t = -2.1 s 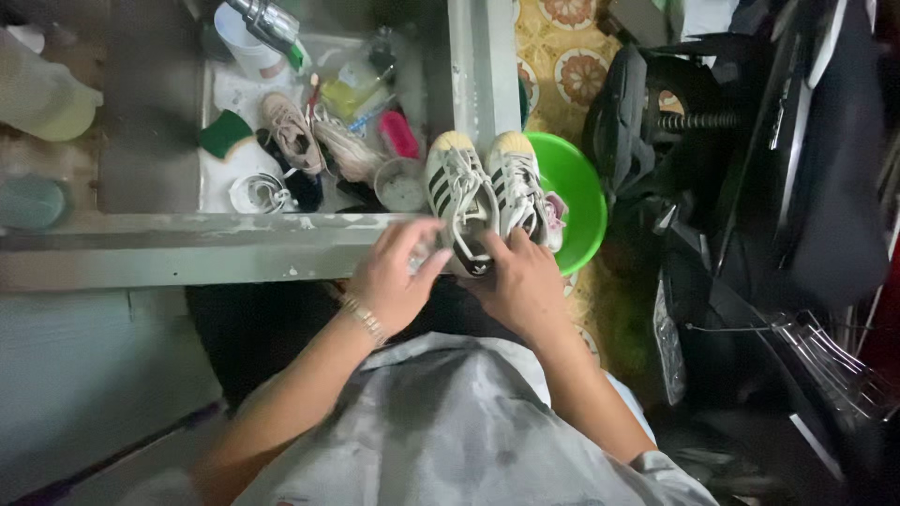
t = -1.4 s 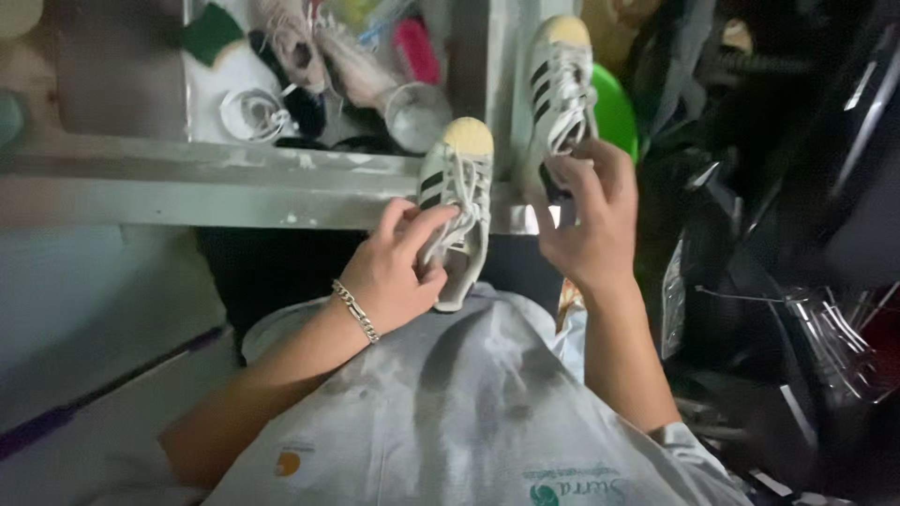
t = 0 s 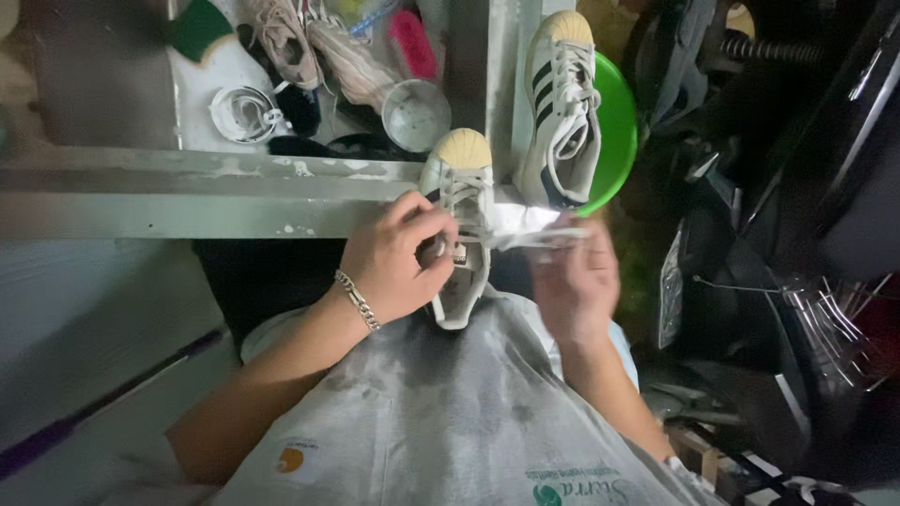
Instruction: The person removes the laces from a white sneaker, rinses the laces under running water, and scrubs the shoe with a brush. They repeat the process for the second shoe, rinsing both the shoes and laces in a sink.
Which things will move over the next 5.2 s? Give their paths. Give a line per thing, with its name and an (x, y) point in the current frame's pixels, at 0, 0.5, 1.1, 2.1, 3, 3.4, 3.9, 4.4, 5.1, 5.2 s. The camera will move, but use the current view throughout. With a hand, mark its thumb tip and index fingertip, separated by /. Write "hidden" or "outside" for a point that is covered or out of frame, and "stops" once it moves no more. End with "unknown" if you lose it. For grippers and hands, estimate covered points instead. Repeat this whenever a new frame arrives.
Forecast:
white sneaker with black stripes: (458, 225) (462, 227) (462, 229) (451, 235) (436, 231) (426, 224) (428, 231) (437, 239) stops
white shoelace: (478, 229) (482, 242) (487, 244) (459, 264) (443, 269) (435, 219) (443, 221) (449, 237) (463, 220) (462, 220)
left hand: (442, 253)/(446, 246) (447, 248)/(459, 241) (479, 250)/(465, 256) (449, 273)/(412, 274) (381, 379)/(346, 353) (434, 463)/(389, 399) (444, 254)/(460, 173) (431, 268)/(465, 197) (420, 268)/(469, 185) (420, 264)/(469, 177)
right hand: (571, 238)/(571, 241) (573, 341)/(569, 345) (538, 269)/(532, 284) (477, 271)/(481, 266) (489, 271)/(486, 276) (525, 242)/(489, 274) (458, 235)/(457, 234) (456, 263)/(472, 264) (505, 183)/(518, 149) (506, 177)/(483, 174)

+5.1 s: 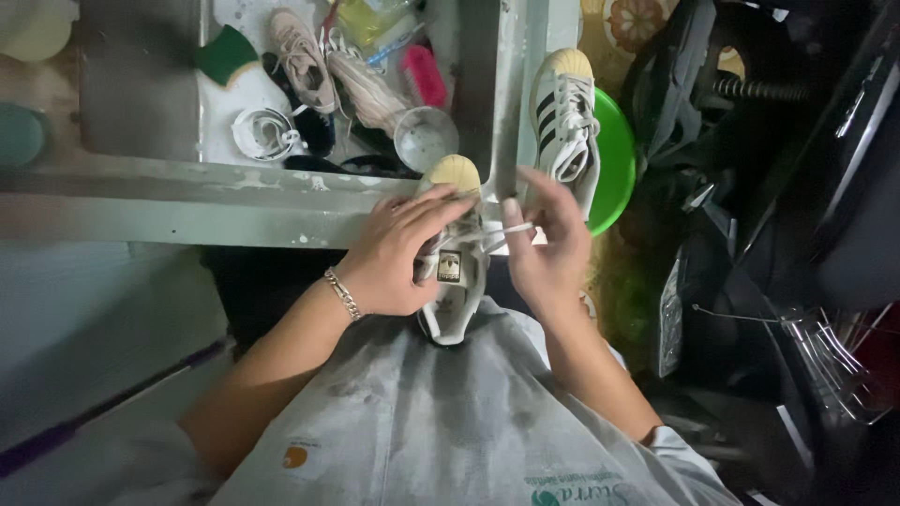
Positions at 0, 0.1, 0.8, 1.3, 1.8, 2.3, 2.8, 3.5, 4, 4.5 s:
white sneaker with black stripes: (451, 249) (450, 248) (451, 249) (444, 251) (446, 257) (444, 255) (440, 252) (432, 253) (437, 253) (438, 259)
white shoelace: (470, 233) (469, 234) (475, 247) (447, 226) (446, 261) (446, 242) (441, 232) (429, 237) stops
left hand: (427, 278)/(476, 201) (428, 275)/(476, 194) (428, 282)/(465, 178) (439, 263)/(452, 171) (443, 278)/(440, 259) (440, 262)/(414, 265) (420, 237)/(418, 242) (399, 257)/(387, 250) (403, 249)/(395, 188) outside
right hand: (510, 200)/(522, 169) (511, 195)/(489, 191) (611, 223)/(604, 264) (452, 246)/(452, 246) (445, 275)/(465, 270) (465, 265)/(466, 233) (466, 278)/(464, 217) (459, 285)/(466, 213) (468, 276)/(463, 216) (474, 278)/(460, 222)

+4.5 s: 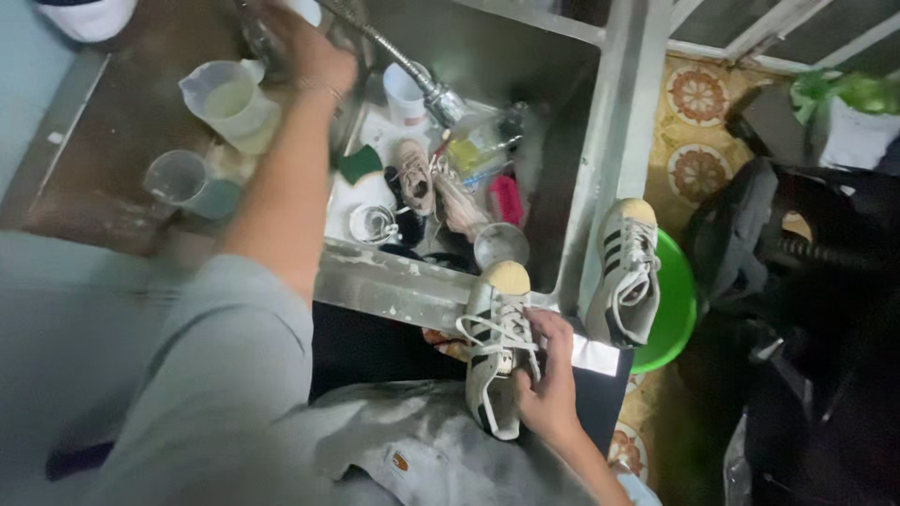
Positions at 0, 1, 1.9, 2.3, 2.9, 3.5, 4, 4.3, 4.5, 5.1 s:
white sneaker with black stripes: (499, 346) (493, 335) (488, 329) (487, 326) (496, 329) (493, 330) (493, 327) (493, 328) (494, 328) (486, 328)
white shoelace: (496, 329) (488, 319) (488, 317) (498, 310) (486, 320) (483, 309) (487, 313) (487, 313) (487, 314) (471, 312)
chrome flexible faucet with spray head: (443, 104) (433, 116) stops
left hand: (342, 44)/(269, 4) (427, 95)/(427, 91) (439, 158)/(389, 112) (482, 329)/(494, 320) (478, 343)/(448, 337) (471, 336)/(464, 311) (484, 360)/(494, 289) (478, 355)/(484, 300) (486, 357)/(477, 309) (448, 313)/(407, 302)
right hand: (529, 371)/(525, 317) (516, 366)/(520, 308) (516, 360)/(516, 303) (509, 351)/(515, 302) (533, 348)/(556, 317) (512, 346)/(508, 325) (491, 330)/(488, 333) (501, 342)/(497, 348) (507, 341)/(501, 342) (505, 341)/(509, 327)

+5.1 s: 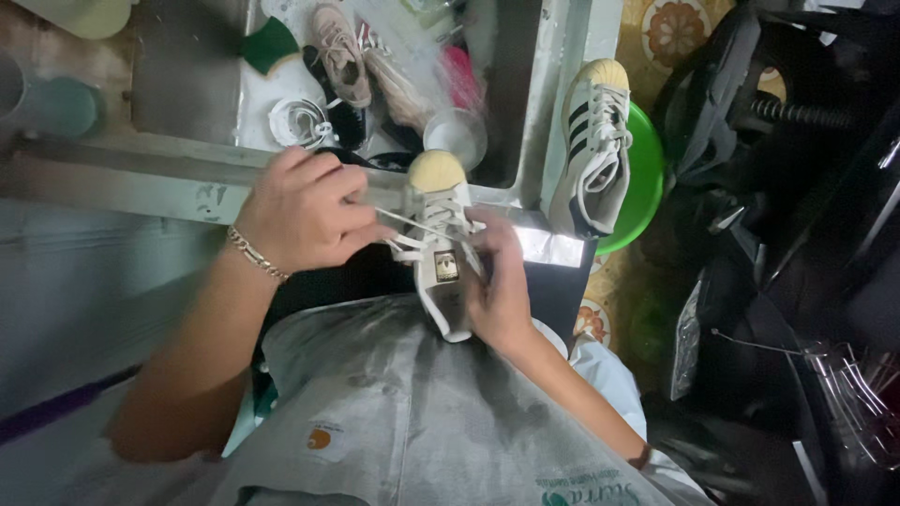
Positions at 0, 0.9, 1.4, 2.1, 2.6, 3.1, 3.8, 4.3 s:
white sneaker with black stripes: (443, 243) (439, 251) (442, 249) (446, 248) (448, 250) (448, 253) (419, 242) (410, 245)
white sneaker with black stripes: (593, 149) (593, 149) (593, 149) (593, 149) (593, 149) (593, 149) (497, 94) (367, 68)
white shoelace: (425, 228) (412, 232) (414, 222) (421, 223) (425, 223) (439, 231) (398, 210) (399, 211)
left hand: (397, 232)/(350, 224) (338, 213)/(366, 186) (327, 131)/(362, 207) (349, 2)/outside (309, 35)/outside (429, 168)/(443, 154) (406, 258)/(426, 203) (403, 247)/(411, 233)
right hand: (466, 254)/(468, 240) (470, 276)/(448, 236) (473, 270)/(453, 232) (483, 272)/(462, 230) (484, 277)/(463, 234) (477, 270)/(452, 223) (493, 174)/(518, 156) (391, 93)/(394, 66)

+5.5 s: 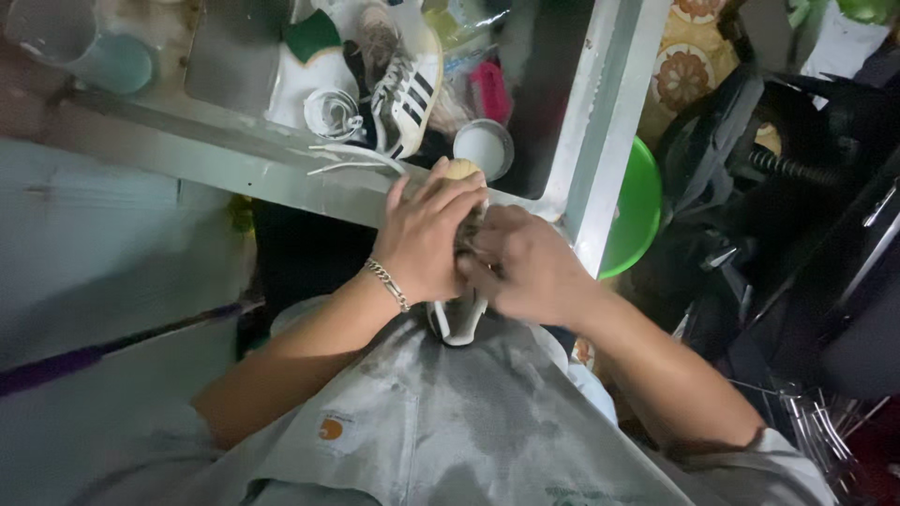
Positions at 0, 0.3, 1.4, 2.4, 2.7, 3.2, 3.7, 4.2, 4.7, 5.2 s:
white sneaker with black stripes: (457, 253) (461, 255) (463, 253) (463, 253) (461, 252) (461, 247) (476, 248) (465, 256) (473, 269) (458, 271)
white shoelace: (464, 236) (468, 234) (471, 240) (459, 241) (461, 232) (443, 221) (435, 211) (470, 233) (491, 246) (500, 239)
left hand: (458, 268)/(483, 197) (441, 266)/(485, 194) (452, 269)/(473, 191) (447, 263)/(456, 241) (448, 250)/(419, 248) (410, 153)/(396, 150) (186, 65)/(183, 82) (488, 165)/(498, 154) (523, 173)/(518, 182) (473, 173)/(470, 178)
right hand: (458, 265)/(486, 267) (508, 233)/(539, 249) (476, 254)/(480, 223) (467, 257)/(480, 246) (476, 256)/(486, 206) (488, 271)/(499, 221) (511, 281)/(511, 229) (491, 275)/(498, 228) (518, 250)/(518, 255) (630, 236)/(614, 250)

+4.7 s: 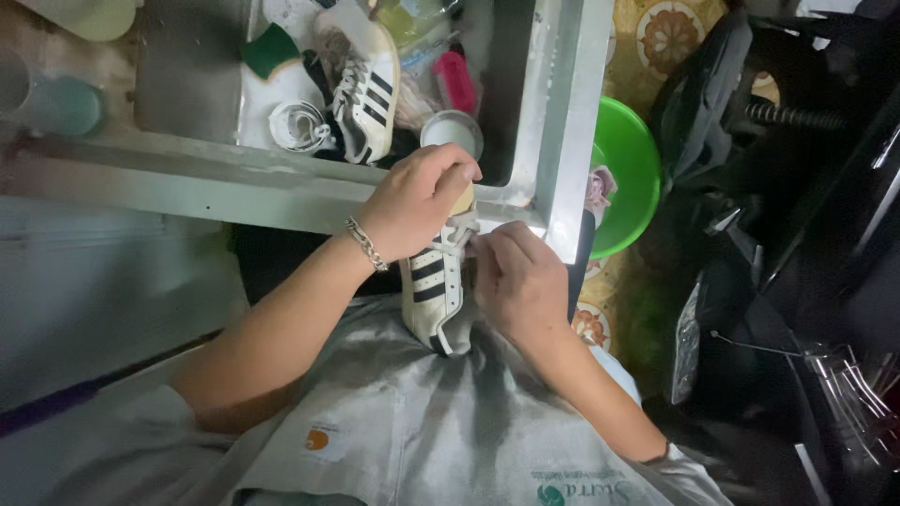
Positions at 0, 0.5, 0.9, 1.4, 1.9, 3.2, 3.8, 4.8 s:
white shoelace: (454, 239) (443, 232) (451, 238) (463, 251) (461, 242) (472, 247) (484, 270) (479, 299)
left hand: (474, 160)/(477, 170) (428, 167)/(430, 171) (455, 169)/(453, 166) (470, 180)/(470, 179) (445, 175)/(450, 181) (468, 174)/(476, 181) (491, 186)/(506, 199) (459, 165)/(460, 183)
right hand: (482, 239)/(484, 244) (573, 213)/(562, 229) (471, 235)/(473, 235) (495, 262)/(506, 253) (524, 181)/(520, 213) (461, 235)/(460, 235) (479, 302)/(527, 290) (514, 362)/(544, 354)

